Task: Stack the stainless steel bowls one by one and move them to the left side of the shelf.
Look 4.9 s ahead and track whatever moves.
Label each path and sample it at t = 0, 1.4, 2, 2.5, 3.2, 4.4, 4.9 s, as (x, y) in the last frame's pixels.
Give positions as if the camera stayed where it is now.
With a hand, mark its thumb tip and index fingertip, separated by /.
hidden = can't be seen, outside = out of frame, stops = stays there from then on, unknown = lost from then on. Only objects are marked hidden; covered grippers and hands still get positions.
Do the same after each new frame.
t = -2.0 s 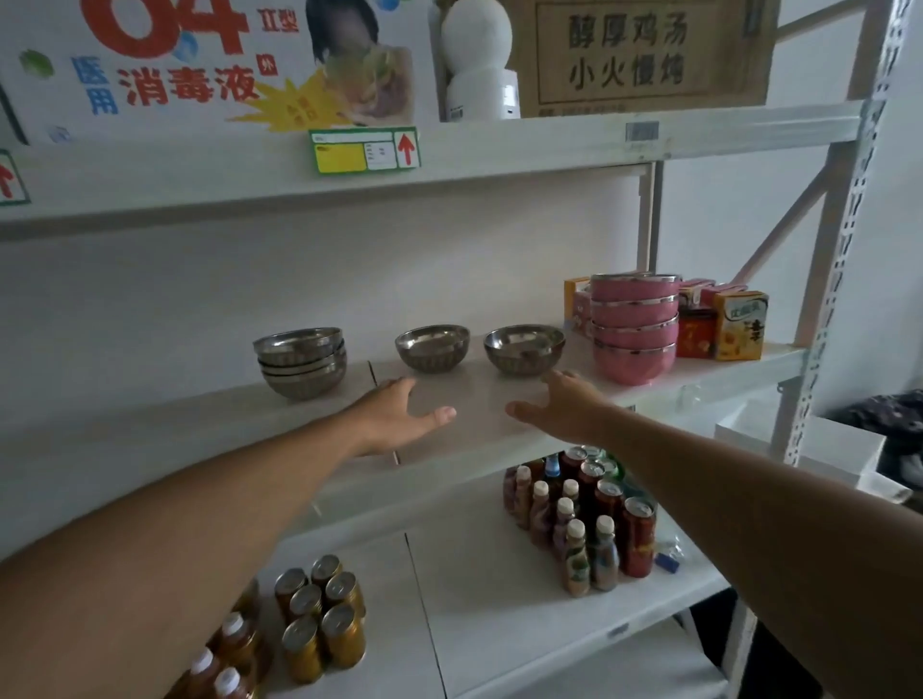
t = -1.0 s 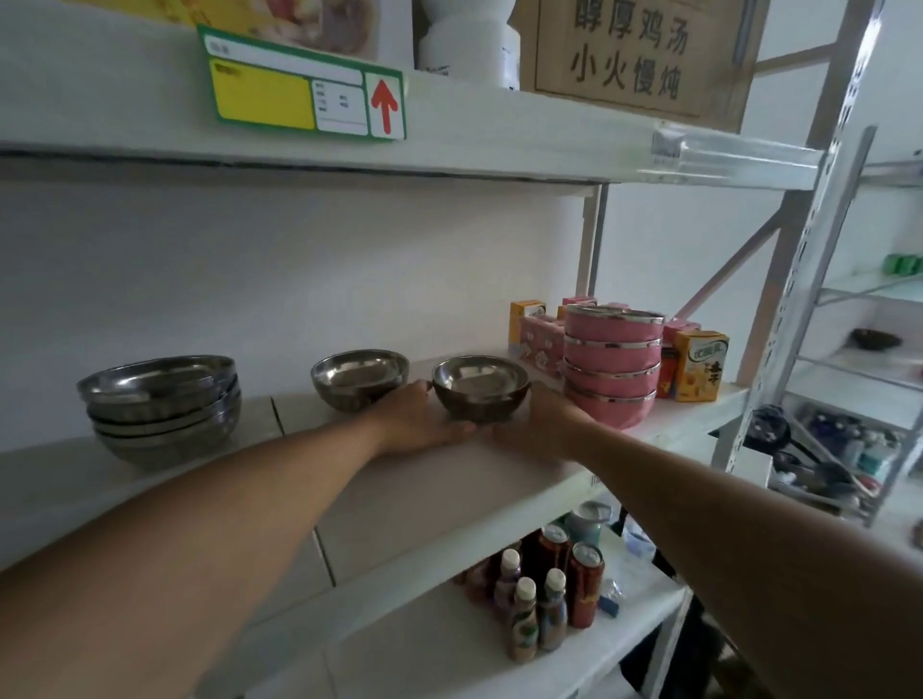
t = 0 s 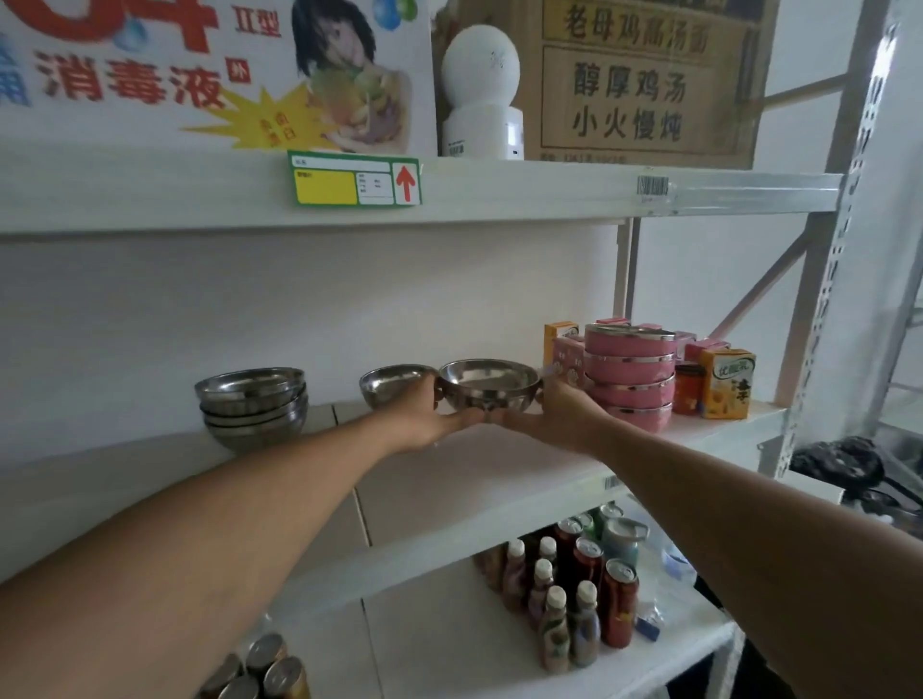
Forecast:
stainless steel bowl: (489, 386) (231, 349) (241, 355) (250, 374) stops
left hand: (485, 413)/(465, 395) (213, 374)/(219, 361) (223, 366)/(224, 362) (221, 383)/(199, 376) (182, 473)/(166, 444) (436, 446)/(376, 424) (403, 418)/(397, 401)
right hand: (490, 419)/(509, 392) (226, 373)/(280, 351) (236, 375)/(280, 357) (253, 395)/(291, 383) (247, 483)/(314, 436) (454, 437)/(470, 398) (428, 417)/(433, 394)

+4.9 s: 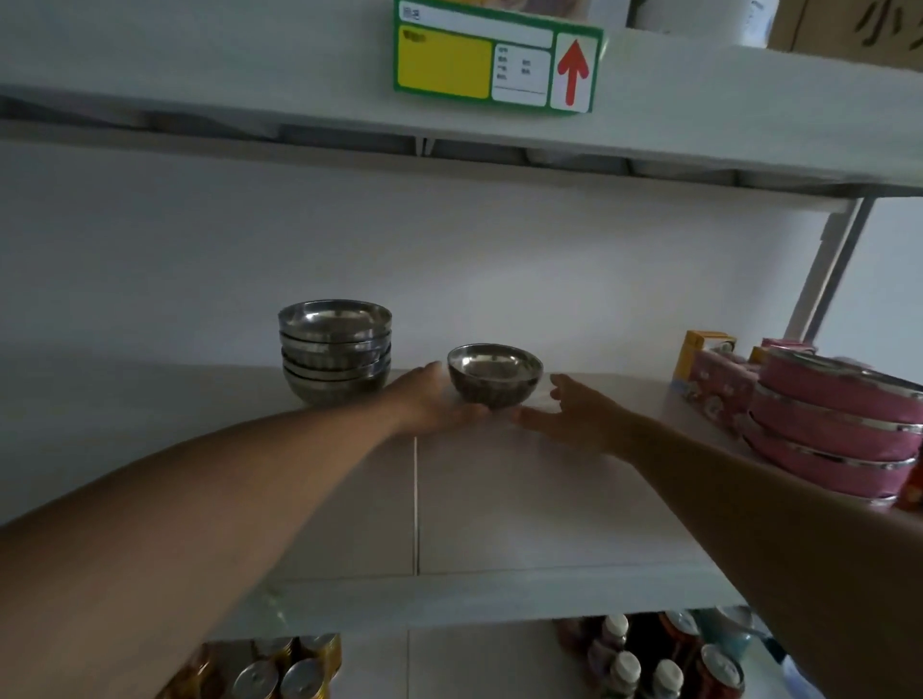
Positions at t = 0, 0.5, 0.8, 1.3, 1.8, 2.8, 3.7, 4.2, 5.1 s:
stainless steel bowl: (495, 373) (494, 368) (492, 328) (468, 368) (340, 398) (343, 284) (335, 308) stops
left hand: (487, 412)/(485, 390) (490, 402)/(482, 372) (489, 362)/(473, 335) (473, 407)/(447, 369) (347, 447)/(327, 395) (337, 315)/(317, 286) (323, 349)/(293, 315) (300, 418)/(256, 375) (391, 549)/(283, 451)
right hand: (516, 418)/(527, 390) (503, 399)/(505, 380) (507, 358)/(500, 344) (494, 401)/(476, 381) (344, 449)/(354, 413) (361, 306)/(371, 289) (350, 333)/(381, 313) (352, 413)/(407, 374) (457, 540)/(471, 431)

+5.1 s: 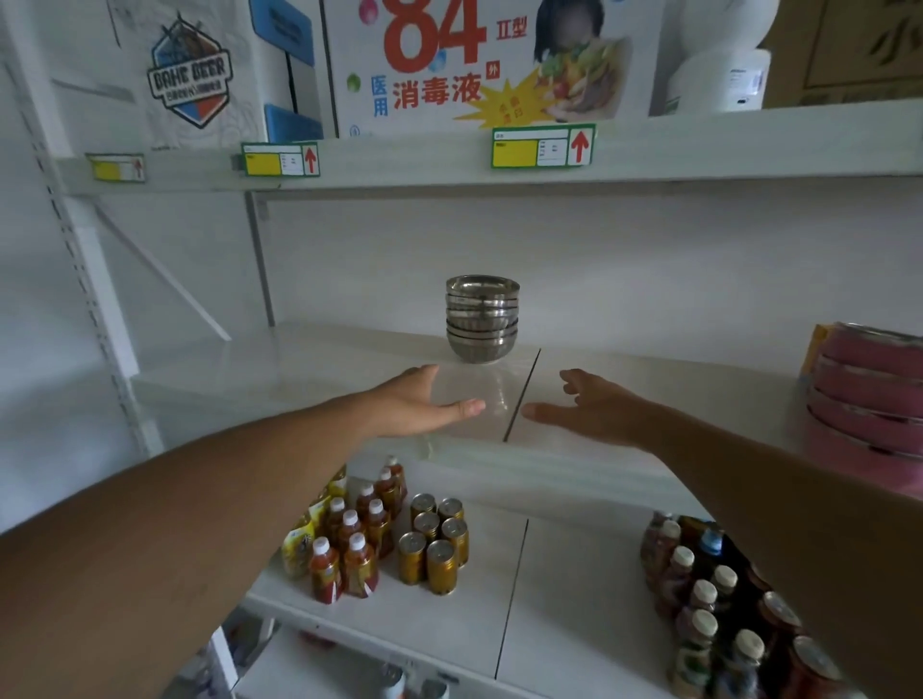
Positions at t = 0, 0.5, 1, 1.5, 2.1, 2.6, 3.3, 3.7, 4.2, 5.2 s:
stainless steel bowl: (482, 307) (482, 307) (482, 307) (493, 306) (622, 331) (648, 344) (650, 343) (650, 343) (628, 332) (299, 307)
stainless steel bowl: (482, 288) (482, 288) (482, 288) (496, 286) (629, 304) (656, 315) (656, 314) (656, 314) (632, 305) (298, 285)
stack of stainless steel bowls: (482, 340) (482, 340) (482, 340) (485, 335) (614, 365) (640, 380) (640, 381) (640, 381) (624, 365) (299, 337)
left hand: (486, 405)/(440, 363) (444, 367)/(424, 337) (449, 355)/(446, 319) (473, 349)/(479, 321) (590, 382)/(599, 341) (621, 398)/(615, 346) (608, 408)/(582, 353) (620, 400)/(591, 346) (626, 387)/(621, 358) (300, 352)/(304, 327)
right hand: (523, 409)/(558, 371) (469, 369)/(520, 346) (475, 359)/(503, 348) (468, 345)/(495, 339) (607, 380)/(635, 371) (632, 393)/(681, 381) (642, 408)/(716, 378) (643, 400)/(703, 365) (624, 387)/(647, 356) (286, 353)/(320, 329)

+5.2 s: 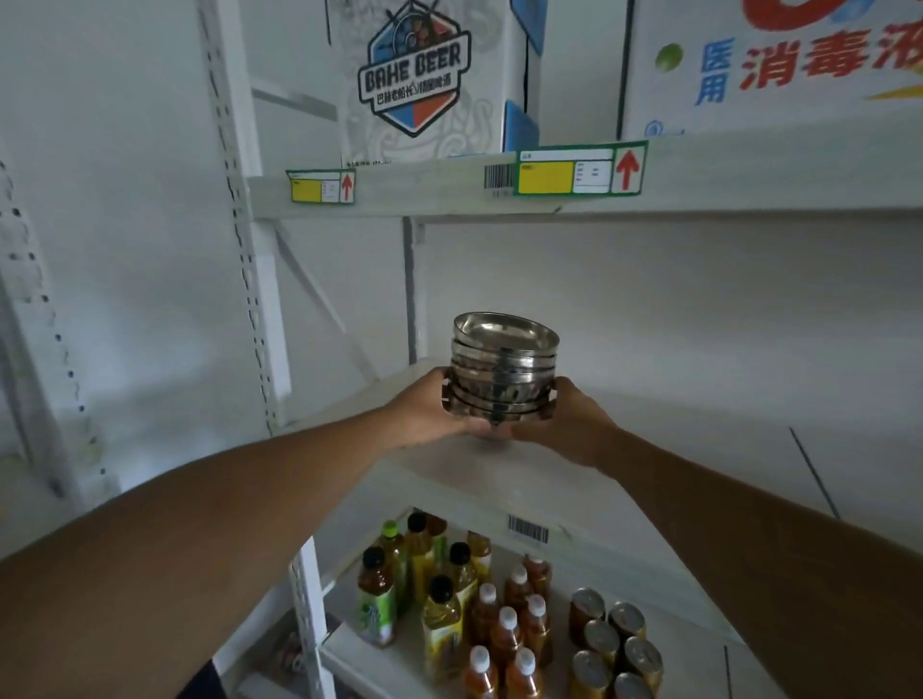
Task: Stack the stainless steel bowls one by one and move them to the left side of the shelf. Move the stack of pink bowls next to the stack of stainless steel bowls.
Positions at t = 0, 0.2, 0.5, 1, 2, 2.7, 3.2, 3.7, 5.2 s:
stainless steel bowl: (503, 365) (481, 354) (462, 341) (462, 339) (455, 331) stops
stainless steel bowl: (505, 336) (481, 328) (461, 318) (461, 318) (453, 311) stops
stack of stainless steel bowls: (499, 404) (479, 389) (461, 371) (464, 367) (455, 359) stops
left hand: (501, 425)/(502, 388) (481, 410)/(478, 376) (451, 395)/(459, 366) (459, 385)/(451, 354) (444, 364)/(433, 336) (458, 397)/(441, 372) (845, 515)/(755, 433) outside outside
right hand: (492, 429)/(519, 391) (476, 414)/(495, 378) (466, 395)/(474, 361) (466, 382)/(492, 350) (457, 369)/(483, 345) (509, 406)/(546, 377) outside outside outside

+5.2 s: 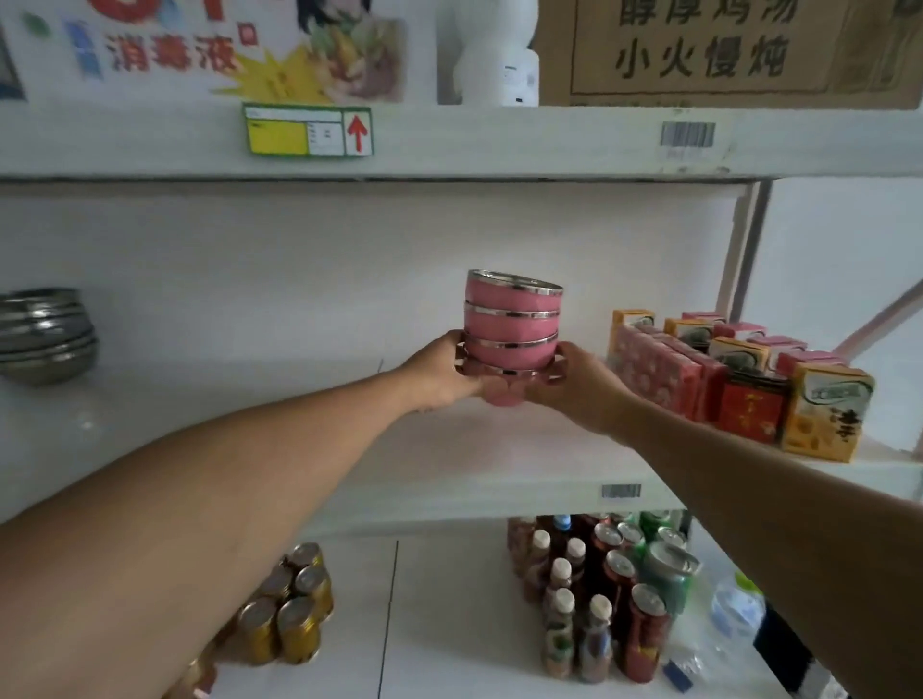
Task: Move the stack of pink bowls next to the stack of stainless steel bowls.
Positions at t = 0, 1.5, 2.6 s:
stack of pink bowls: (511, 334) (142, 341) (144, 332)
left hand: (507, 387)/(487, 347) (153, 384)/(146, 344) (138, 367)/(132, 337)
right hand: (513, 393)/(528, 366) (173, 389)/(189, 351) (169, 360)/(186, 344)

